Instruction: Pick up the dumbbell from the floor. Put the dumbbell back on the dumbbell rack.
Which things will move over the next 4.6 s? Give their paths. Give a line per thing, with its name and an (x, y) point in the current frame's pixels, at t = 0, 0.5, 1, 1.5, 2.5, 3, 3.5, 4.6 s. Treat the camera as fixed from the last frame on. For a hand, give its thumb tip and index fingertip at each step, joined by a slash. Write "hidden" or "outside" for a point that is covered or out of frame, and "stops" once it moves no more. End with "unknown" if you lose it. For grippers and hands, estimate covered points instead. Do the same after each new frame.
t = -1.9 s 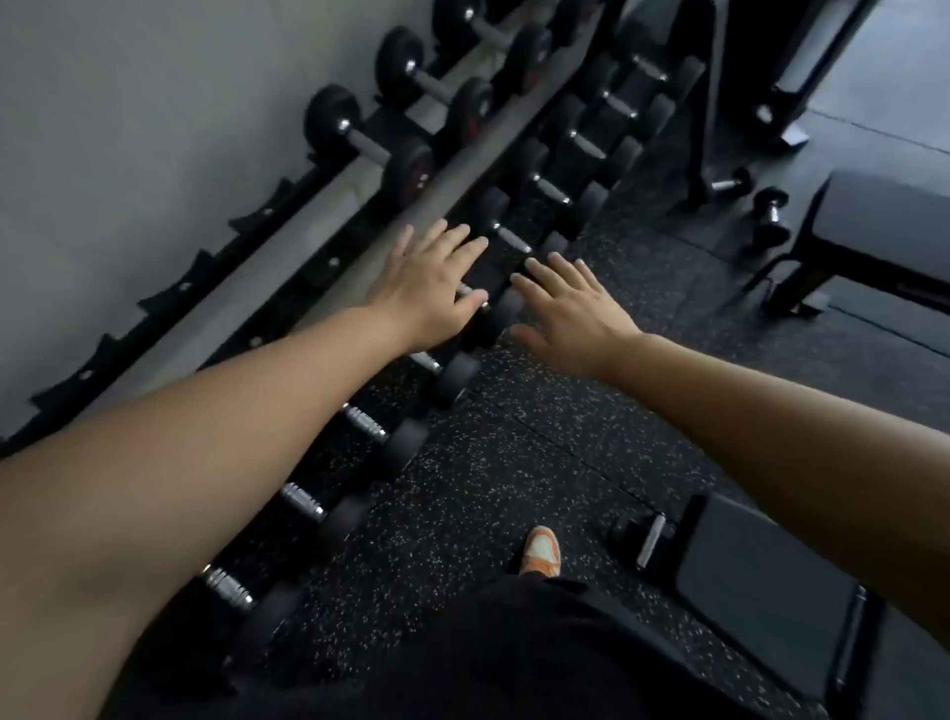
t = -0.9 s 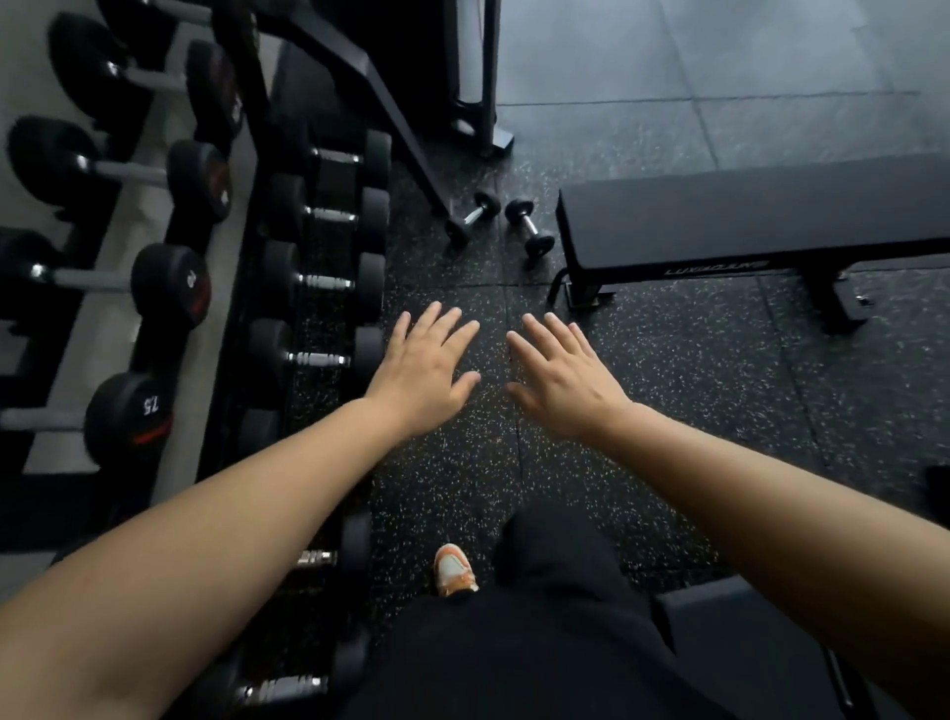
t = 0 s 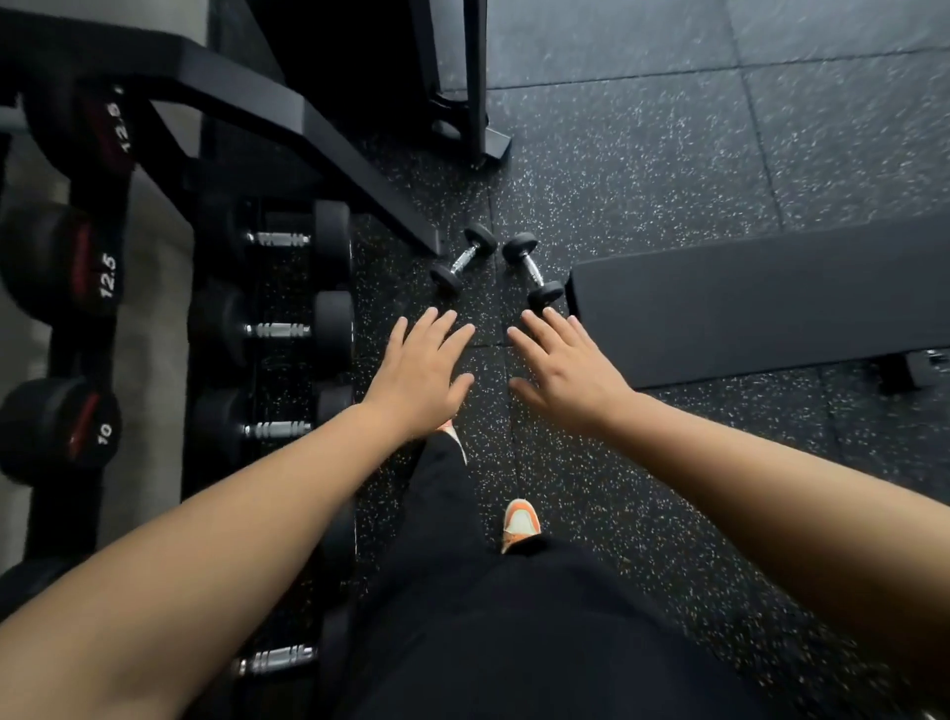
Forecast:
black dumbbell with chrome handle: (463, 260) (463, 260) (463, 260) (463, 260) (469, 260) (476, 217) (426, 176) (330, 569)
black dumbbell with chrome handle: (533, 270) (533, 270) (533, 270) (533, 270) (525, 268) (539, 231) (530, 126) (241, 403)
left hand: (470, 372)/(465, 320) (460, 251)/(463, 219) (485, 239)/(483, 221) (480, 261)/(474, 252) (481, 245)/(473, 254) (487, 195)/(483, 207) (423, 130)/(425, 163) (246, 598)/(276, 579)
right hand: (510, 379)/(514, 326) (496, 261)/(507, 235) (515, 230)/(519, 217) (513, 266)/(522, 264) (511, 258)/(519, 266) (523, 213)/(530, 224) (503, 117)/(517, 128) (217, 458)/(241, 432)

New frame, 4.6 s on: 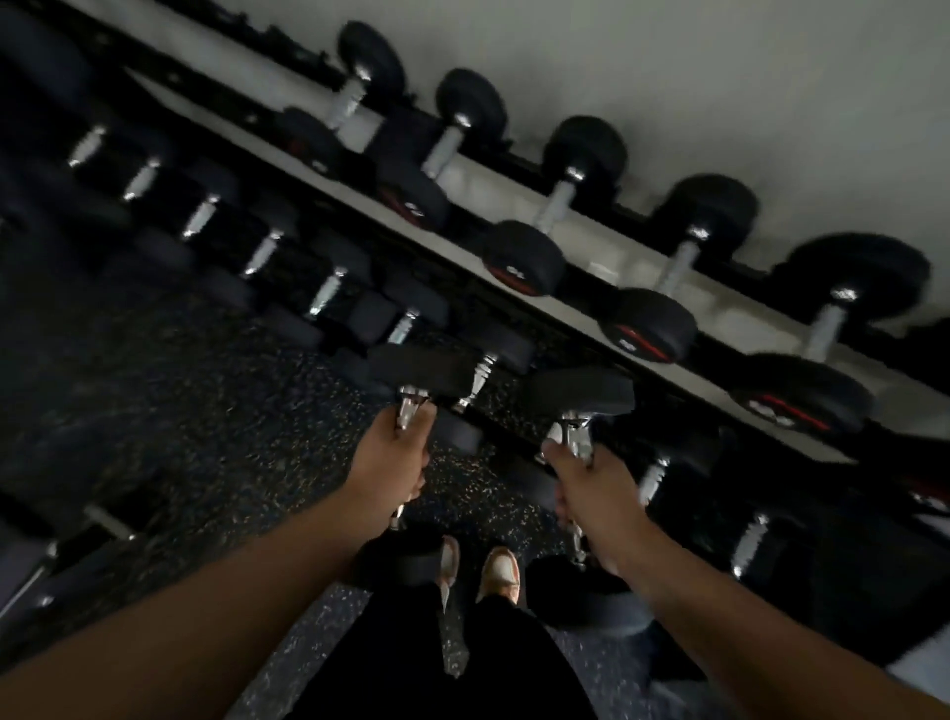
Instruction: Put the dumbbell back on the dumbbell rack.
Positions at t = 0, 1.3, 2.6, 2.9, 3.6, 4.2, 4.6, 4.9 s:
black dumbbell with chrome handle: (404, 463) outside (123, 16) (173, 10) (177, 6) (182, 16) (175, 7) (175, 7)
black dumbbell with chrome handle: (582, 490) (94, 162) (184, 30) (220, 38) (255, 50) (262, 60) stops
left hand: (428, 403)/(427, 424) outside outside/(149, 4) outside/(196, 2) outside (198, 5)/(197, 8) outside outside
right hand: (547, 441)/(559, 465) (67, 151)/(91, 171) (190, 14)/(191, 34) (227, 23)/(225, 37) (259, 33)/(261, 46) (257, 31)/(285, 62) outside outside

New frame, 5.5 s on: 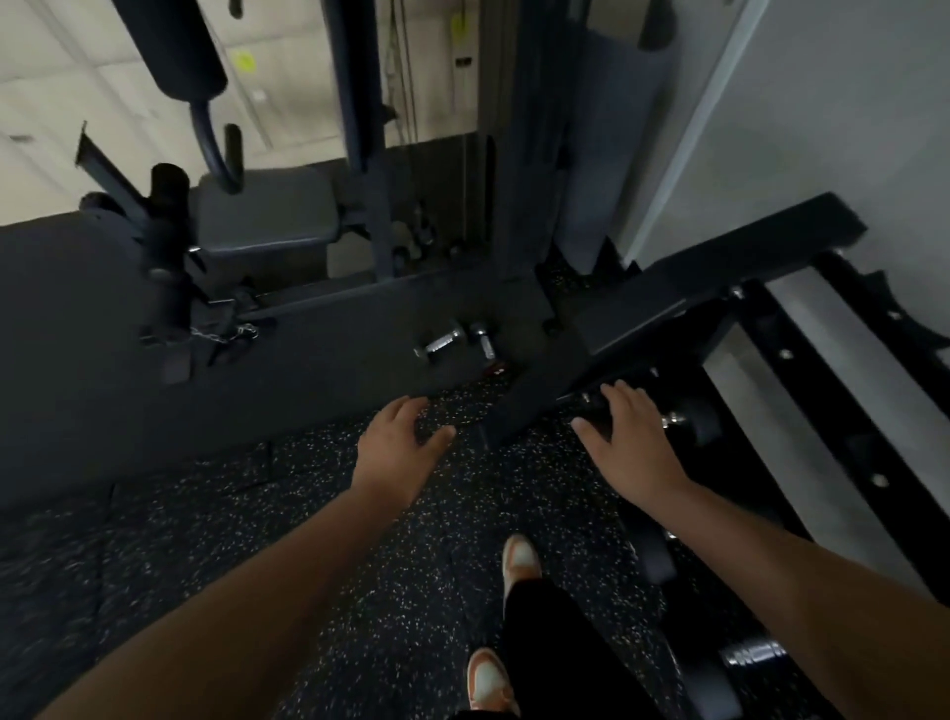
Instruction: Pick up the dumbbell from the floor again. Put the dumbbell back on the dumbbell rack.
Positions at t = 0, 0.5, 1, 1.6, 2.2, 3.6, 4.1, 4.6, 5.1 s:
small thin-headed black dumbbell: (441, 343) (441, 343) (441, 343) (443, 345) (435, 322) (811, 330) (861, 316) (856, 326) (851, 323)
small thin-headed black dumbbell: (487, 347) (487, 347) (487, 347) (486, 351) (482, 328) (938, 498) outside outside outside
left hand: (449, 425)/(420, 398) (433, 319)/(416, 305) (445, 317)/(434, 302) (452, 341)/(448, 332) (445, 312)/(440, 309) (861, 322)/(847, 322) (903, 309)/(881, 302) (887, 318)/(865, 298) (884, 320)/(865, 298)
right hand: (576, 418)/(607, 385) (483, 318)/(501, 302) (475, 327)/(493, 321) (479, 345)/(490, 347) (475, 317)/(484, 325) outside/(944, 478) outside outside outside

